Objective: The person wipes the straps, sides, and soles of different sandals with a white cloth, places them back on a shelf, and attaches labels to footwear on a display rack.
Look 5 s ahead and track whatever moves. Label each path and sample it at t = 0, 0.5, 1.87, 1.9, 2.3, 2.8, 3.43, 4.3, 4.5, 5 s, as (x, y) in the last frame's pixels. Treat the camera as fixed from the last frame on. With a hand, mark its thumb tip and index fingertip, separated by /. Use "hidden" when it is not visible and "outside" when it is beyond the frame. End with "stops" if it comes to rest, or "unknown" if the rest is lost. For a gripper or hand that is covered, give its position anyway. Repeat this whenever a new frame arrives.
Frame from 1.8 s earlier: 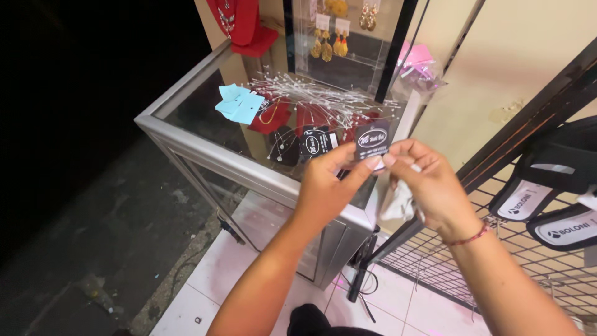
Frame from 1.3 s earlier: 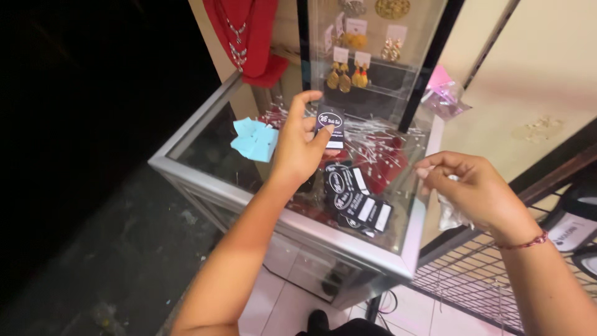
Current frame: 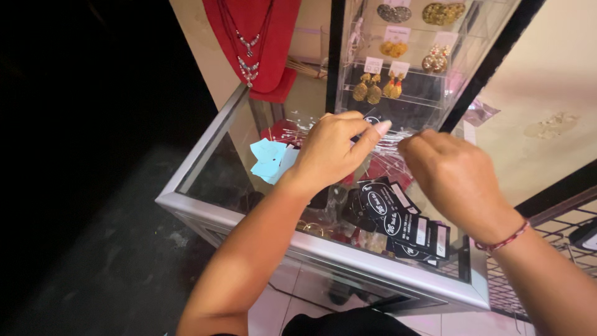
black label tag: (373, 121) (374, 165) (580, 304) (583, 305) outside outside outside outside outside outside
thin plastic tag fastener: (396, 142) (425, 141) hidden hidden hidden hidden hidden hidden hidden hidden
left hand: (385, 129)/(372, 136) (372, 169)/(370, 174) (592, 322)/(584, 315) (596, 324)/(588, 316) outside outside outside outside outside outside
right hand: (407, 159)/(406, 155) (440, 148)/(444, 146) outside outside/(592, 311) outside outside outside outside outside outside

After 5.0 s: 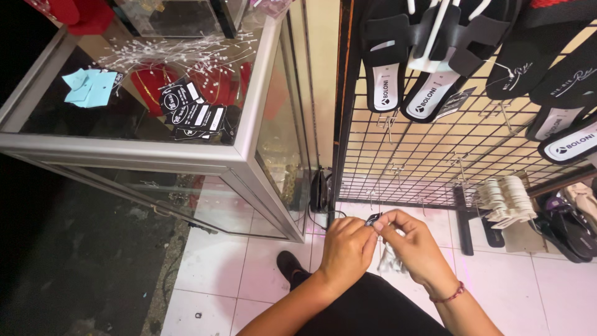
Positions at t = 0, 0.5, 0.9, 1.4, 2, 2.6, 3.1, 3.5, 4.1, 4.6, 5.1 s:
black label tag: (373, 220) (380, 244) (378, 249) (368, 225) (376, 242) (351, 221) (385, 219) (396, 223) (434, 233) (523, 221) outside
white cloth: (391, 259) (403, 222) (401, 238) (398, 258) (402, 223) (435, 238) (415, 271) (423, 264) (452, 262) (574, 244) outside
thin plastic tag fastener: hidden hidden hidden hidden hidden (454, 204) (393, 224) (403, 221) (480, 215) (551, 208) outside
left hand: (376, 235)/(373, 237) (383, 250)/(376, 255) (382, 254)/(377, 259) (374, 230)/(371, 234) (379, 248)/(372, 253) (355, 232)/(356, 225) (383, 224)/(389, 207) (388, 230)/(396, 215) (446, 225)/(443, 223) (529, 210)/(530, 210) outside
right hand: (376, 228)/(377, 230) (397, 199)/(401, 200) (414, 177)/(421, 180) (378, 229)/(375, 229) (398, 197)/(403, 200) (437, 197)/(438, 197) (397, 236)/(399, 241) (405, 230)/(407, 237) (446, 230)/(444, 234) (561, 216)/(558, 209) outside

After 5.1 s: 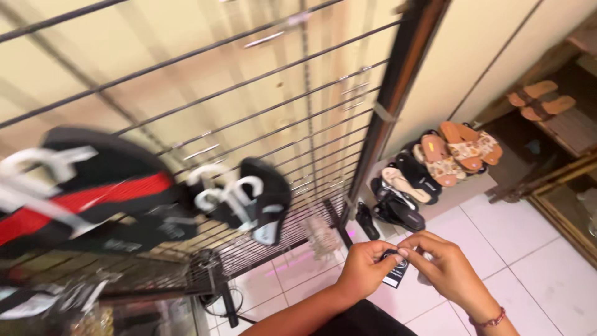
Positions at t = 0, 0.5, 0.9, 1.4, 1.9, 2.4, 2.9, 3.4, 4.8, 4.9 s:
black label tag: (395, 270) (506, 252) (532, 237) (493, 216) (469, 212) (455, 171) (440, 165) (444, 167) (500, 197) (512, 200)
white cloth: (424, 275) (538, 250) (571, 239) (522, 214) (495, 209) (486, 203) (473, 204) (479, 166) (532, 195) (545, 199)
thin plastic tag fastener: (398, 267) (504, 224) (529, 213) (495, 193) (470, 194) (463, 178) (456, 162) (449, 145) (498, 179) (511, 183)
left hand: (400, 257)/(402, 254) (510, 241)/(510, 238) (534, 223)/(535, 221) (498, 201)/(496, 201) (475, 198)/(471, 200) (452, 161)/(455, 159) (437, 151)/(437, 151) (448, 150)/(449, 150) (502, 183)/(501, 181) (514, 188)/(512, 188)
right hand: (404, 254)/(402, 253) (519, 230)/(511, 228) (542, 216)/(528, 210) (498, 185)/(491, 189) (474, 193)/(473, 196) (468, 185)/(467, 185) (449, 184)/(448, 183) (460, 148)/(457, 140) (506, 178)/(496, 176) (519, 181)/(513, 182)

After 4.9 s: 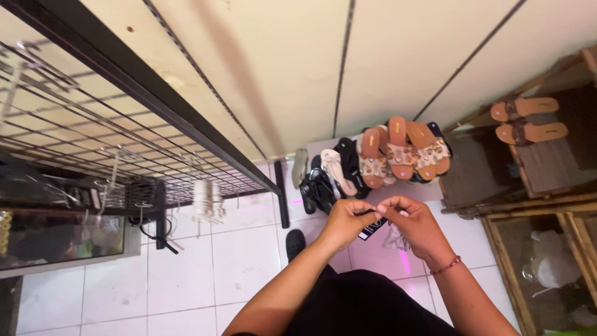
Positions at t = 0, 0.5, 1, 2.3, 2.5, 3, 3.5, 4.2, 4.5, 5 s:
black label tag: (371, 227) (403, 237) (413, 215) hidden hidden hidden hidden hidden hidden (507, 165)
white cloth: (396, 238) (433, 243) (443, 225) (529, 177) (540, 159) (543, 155) (547, 151) (552, 151) (547, 159) (539, 170)
thin plastic tag fastener: (378, 209) (425, 203) (447, 188) hidden hidden hidden hidden hidden hidden (523, 156)
left hand: (378, 216)/(380, 214) (412, 225)/(413, 220) (427, 204)/(427, 204) (476, 156)/(473, 154) (491, 155)/(489, 154) (506, 157)/(500, 153) (515, 158)/(507, 149) (514, 152)/(509, 146) (512, 153)/(507, 148) (512, 157)/(516, 156)
right hand: (382, 210)/(379, 209) (421, 212)/(420, 213) (443, 195)/(440, 196) (525, 158)/(524, 158) (530, 152)/(530, 148) (523, 153)/(521, 146) (534, 149)/(534, 141) (537, 147)/(539, 142) (534, 142)/(536, 137) (534, 156)/(531, 157)

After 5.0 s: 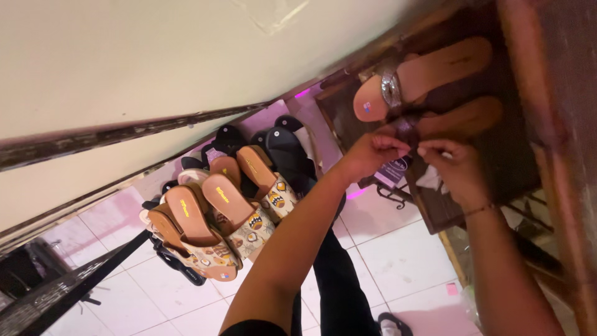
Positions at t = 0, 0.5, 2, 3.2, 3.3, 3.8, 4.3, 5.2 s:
black label tag: (394, 170) (399, 163) (420, 151) (410, 152) (409, 152) (411, 153) (397, 145) (338, 172)
white cloth: (431, 177) (431, 178) (439, 178) (428, 162) (429, 162) (440, 149) (446, 162) (269, 276)
left hand: (400, 155)/(406, 150) (405, 143)/(411, 138) (411, 156)/(420, 140) (415, 136)/(417, 127) (416, 137)/(417, 128) (413, 142)/(418, 136) (407, 143)/(399, 113) (261, 274)/(262, 266)
right hand: (425, 155)/(424, 151) (427, 159)/(426, 152) (435, 148)/(433, 143) (424, 137)/(424, 132) (425, 138)/(423, 132) (423, 138)/(422, 134) (464, 131)/(463, 131) (260, 271)/(257, 259)

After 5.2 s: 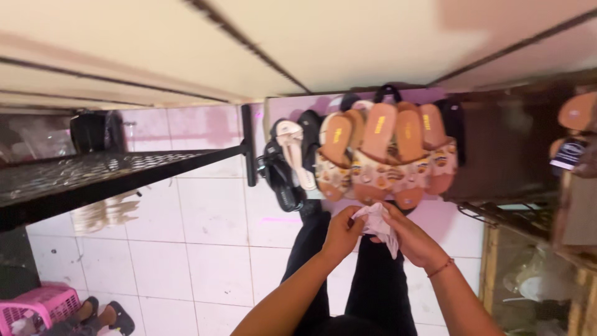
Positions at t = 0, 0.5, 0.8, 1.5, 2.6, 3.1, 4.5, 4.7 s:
white cloth: (377, 223) (314, 232) (314, 235) (273, 218) (235, 215) (157, 219) outside (24, 320)
black strappy sandal: (283, 182) (283, 182) (283, 182) (283, 182) (253, 205) (234, 170) (197, 140) (188, 146)
left hand: (365, 219)/(366, 214) (306, 235)/(307, 231) (311, 237)/(311, 231) (261, 231)/(263, 225) (227, 254)/(241, 212) (161, 218)/(208, 202) (74, 243)/(132, 203) (70, 225)/(130, 203)
right hand: (383, 212)/(372, 204) (312, 234)/(312, 229) (325, 225)/(313, 226) (272, 211)/(273, 208) (227, 228)/(231, 212) (154, 255)/(140, 229) (24, 292)/outside (61, 330)/outside

